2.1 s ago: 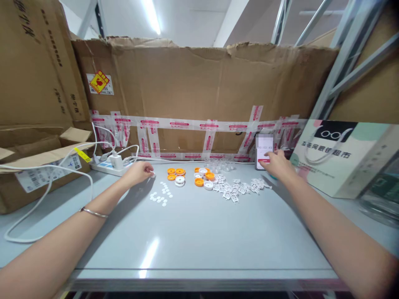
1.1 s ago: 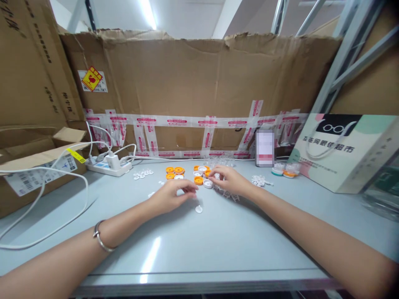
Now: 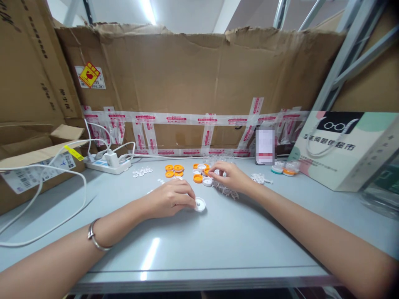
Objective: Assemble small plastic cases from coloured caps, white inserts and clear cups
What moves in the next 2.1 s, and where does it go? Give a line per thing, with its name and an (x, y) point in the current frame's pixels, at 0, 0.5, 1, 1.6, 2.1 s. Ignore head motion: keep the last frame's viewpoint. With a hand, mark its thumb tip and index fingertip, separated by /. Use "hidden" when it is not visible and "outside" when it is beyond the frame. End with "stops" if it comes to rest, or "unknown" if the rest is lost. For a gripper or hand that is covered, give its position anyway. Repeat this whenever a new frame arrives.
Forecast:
white round cap: (199, 204) (197, 200) (197, 200) (198, 200) (196, 193)
left hand: (189, 200)/(198, 209) (184, 185)/(190, 186) (128, 185)/(131, 188) (135, 185)/(137, 188) (149, 173)/(149, 176)
right hand: (210, 174)/(208, 177) (209, 176)/(209, 179) (201, 206)/(196, 199) (201, 205)/(197, 198) (198, 198)/(195, 191)

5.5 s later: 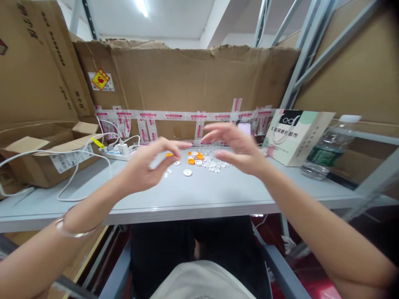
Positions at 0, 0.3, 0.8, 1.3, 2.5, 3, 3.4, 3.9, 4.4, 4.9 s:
right hand: (212, 153)/(207, 136) (191, 172)/(190, 164) (188, 175)/(188, 170) (188, 175)/(188, 171) (189, 176)/(188, 168) (188, 174)/(190, 171) (188, 174)/(189, 171) stops

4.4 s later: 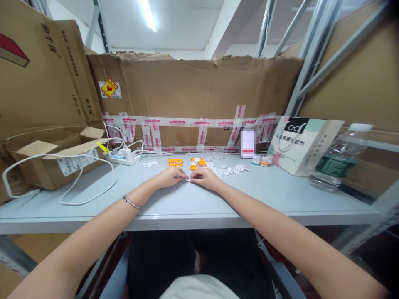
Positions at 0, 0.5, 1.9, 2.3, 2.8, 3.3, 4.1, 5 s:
left hand: (185, 179)/(189, 180) (185, 180)/(189, 182) (171, 177)/(171, 180) (185, 175)/(184, 177) (185, 176)/(185, 179) (170, 183)/(170, 180) (181, 173)/(184, 174) (184, 181)/(188, 181)
right hand: (189, 181)/(190, 180) (190, 181)/(191, 181) (189, 180)/(189, 173) (189, 180)/(189, 174) (188, 180)/(189, 175) (188, 180)/(189, 174) (190, 170)/(188, 169) (192, 178)/(189, 179)

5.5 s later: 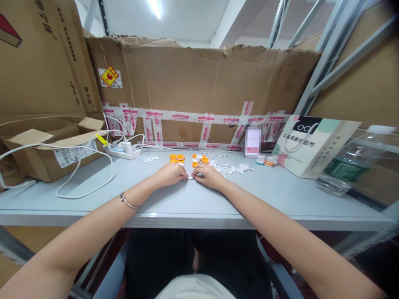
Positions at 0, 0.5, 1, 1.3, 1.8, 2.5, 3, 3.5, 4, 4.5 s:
left hand: (186, 178)/(190, 179) (187, 178)/(189, 179) (185, 171)/(186, 173) (183, 166)/(184, 169) (186, 167)/(186, 171) (185, 165)/(187, 168) (185, 167)/(187, 170) (188, 161)/(191, 161) (190, 163)/(189, 165) (190, 171)/(188, 171)
right hand: (195, 176)/(191, 178) (195, 179)/(192, 180) (205, 160)/(204, 162) (202, 167)/(201, 163) (197, 168)/(197, 168) (195, 167)/(196, 168) (199, 169)/(198, 166) (195, 161)/(194, 166) (193, 166)/(195, 163) (190, 179)/(193, 168)

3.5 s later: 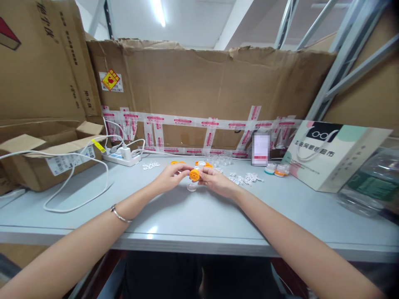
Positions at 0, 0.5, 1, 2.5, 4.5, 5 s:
orange round cap: (195, 175) (192, 176) (192, 182) stops
left hand: (190, 172)/(194, 171) (192, 174)/(191, 175) (192, 183)/(190, 182) (183, 184)/(190, 191) (189, 185)/(190, 189) (190, 183)/(190, 186)
right hand: (198, 172)/(196, 177) (195, 178)/(198, 173) (192, 191)/(196, 179) (192, 193)/(197, 179) (235, 166)/(236, 166) (247, 179)/(247, 178)

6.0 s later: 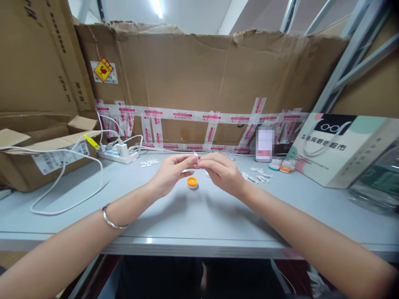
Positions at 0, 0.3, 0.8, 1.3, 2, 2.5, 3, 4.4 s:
white plastic insert frame: (196, 155) (191, 151) (209, 148) (208, 160) stops
small white basket insert: hidden hidden hidden hidden (216, 181) (211, 160) (209, 160) (209, 163)
left hand: (196, 157)/(200, 160) (195, 156)/(197, 154) (214, 156)/(214, 150) (210, 167)/(210, 162) (209, 166)/(209, 162) (209, 164)/(212, 159) (202, 163)/(209, 158) (204, 165)/(211, 160)
right hand: (205, 164)/(196, 170) (204, 162)/(197, 163) (221, 173)/(222, 172) (219, 176)/(219, 176) (214, 180)/(217, 179) (212, 157)/(215, 161) (211, 162)/(212, 162) (210, 164)/(206, 159)

